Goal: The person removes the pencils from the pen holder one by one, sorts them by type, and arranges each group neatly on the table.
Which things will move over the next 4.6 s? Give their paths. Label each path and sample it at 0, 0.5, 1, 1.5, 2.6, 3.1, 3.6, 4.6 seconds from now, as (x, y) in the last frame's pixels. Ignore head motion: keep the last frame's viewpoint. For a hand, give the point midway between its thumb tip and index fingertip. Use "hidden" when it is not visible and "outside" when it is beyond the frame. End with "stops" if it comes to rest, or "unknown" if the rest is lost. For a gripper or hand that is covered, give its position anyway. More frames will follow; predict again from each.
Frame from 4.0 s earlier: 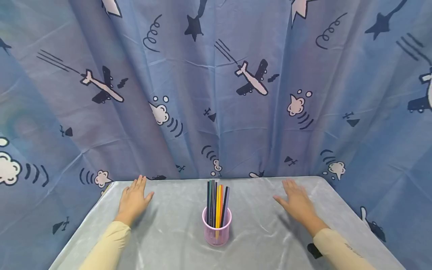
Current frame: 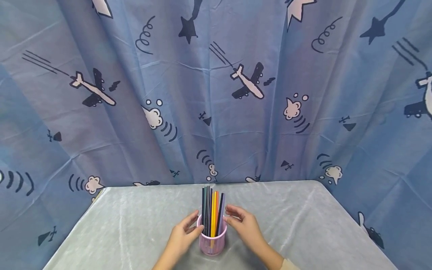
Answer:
purple pencil with pink eraser: (221, 218) (221, 218) (221, 218) (221, 218) (222, 215) (223, 210) (227, 203) (245, 210)
right hand: (232, 211) (231, 208) (231, 207) (229, 205) (230, 199) (232, 193) (237, 186) (252, 186)

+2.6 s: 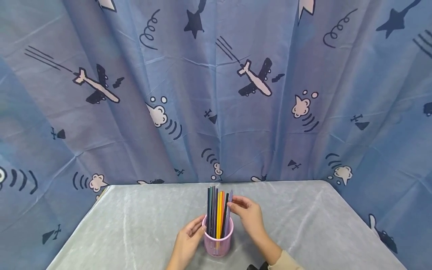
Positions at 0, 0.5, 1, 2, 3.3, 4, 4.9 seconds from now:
purple pencil with pink eraser: (227, 216) (229, 211) (233, 204) (252, 211) (250, 234) (247, 238) (247, 239)
right hand: (236, 199) (238, 193) (244, 187) (260, 187) (253, 214) (250, 218) (251, 220)

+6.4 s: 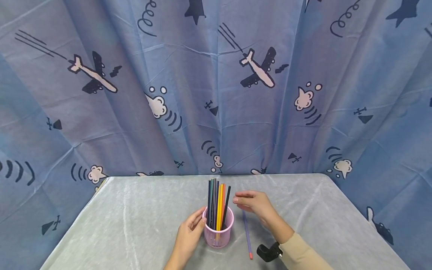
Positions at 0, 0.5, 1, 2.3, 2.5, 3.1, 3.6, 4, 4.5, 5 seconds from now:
black pencil with metal ferrule: (225, 211) (225, 211) (225, 211) (230, 206) (231, 202) (237, 195) (244, 192) (250, 196) (256, 205) (258, 214)
right hand: (242, 196) (237, 195) (235, 196) (240, 189) (242, 186) (248, 178) (256, 173) (261, 175) (263, 184) (264, 193)

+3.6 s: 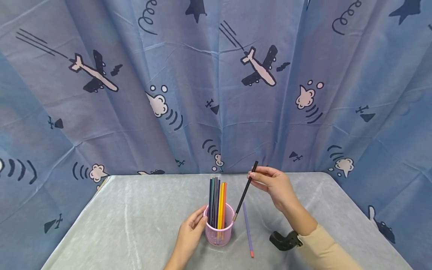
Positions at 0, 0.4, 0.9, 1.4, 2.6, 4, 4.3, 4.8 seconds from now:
black pencil with metal ferrule: (245, 191) (251, 195) (257, 204) (259, 213) (258, 225) (256, 228) stops
right hand: (257, 172) (262, 174) (264, 183) (265, 191) (261, 203) (259, 208) stops

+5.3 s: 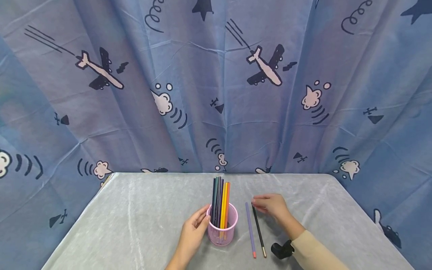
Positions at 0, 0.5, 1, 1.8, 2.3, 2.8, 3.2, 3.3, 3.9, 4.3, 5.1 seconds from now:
orange pencil with yellow eraser: (227, 208) (227, 208) (227, 208) (227, 208) (227, 208) (228, 208) (232, 206) (232, 205) (236, 201) (238, 198) (246, 191)
right hand: (260, 200) (252, 197) (244, 196) (236, 191) (235, 191) (236, 191) (240, 189) (240, 189) (245, 184) (246, 180) (258, 171)

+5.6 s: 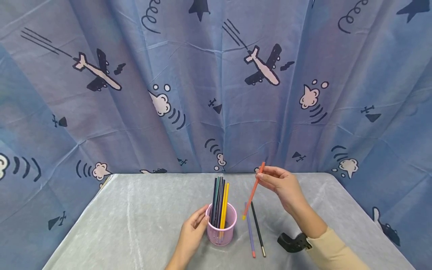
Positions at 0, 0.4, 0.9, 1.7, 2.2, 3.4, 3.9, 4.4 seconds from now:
orange pencil with yellow eraser: (253, 191) (259, 197) (268, 203) (271, 211) (270, 218) (266, 226) stops
right hand: (265, 171) (269, 176) (275, 180) (274, 188) (273, 196) (267, 205) stops

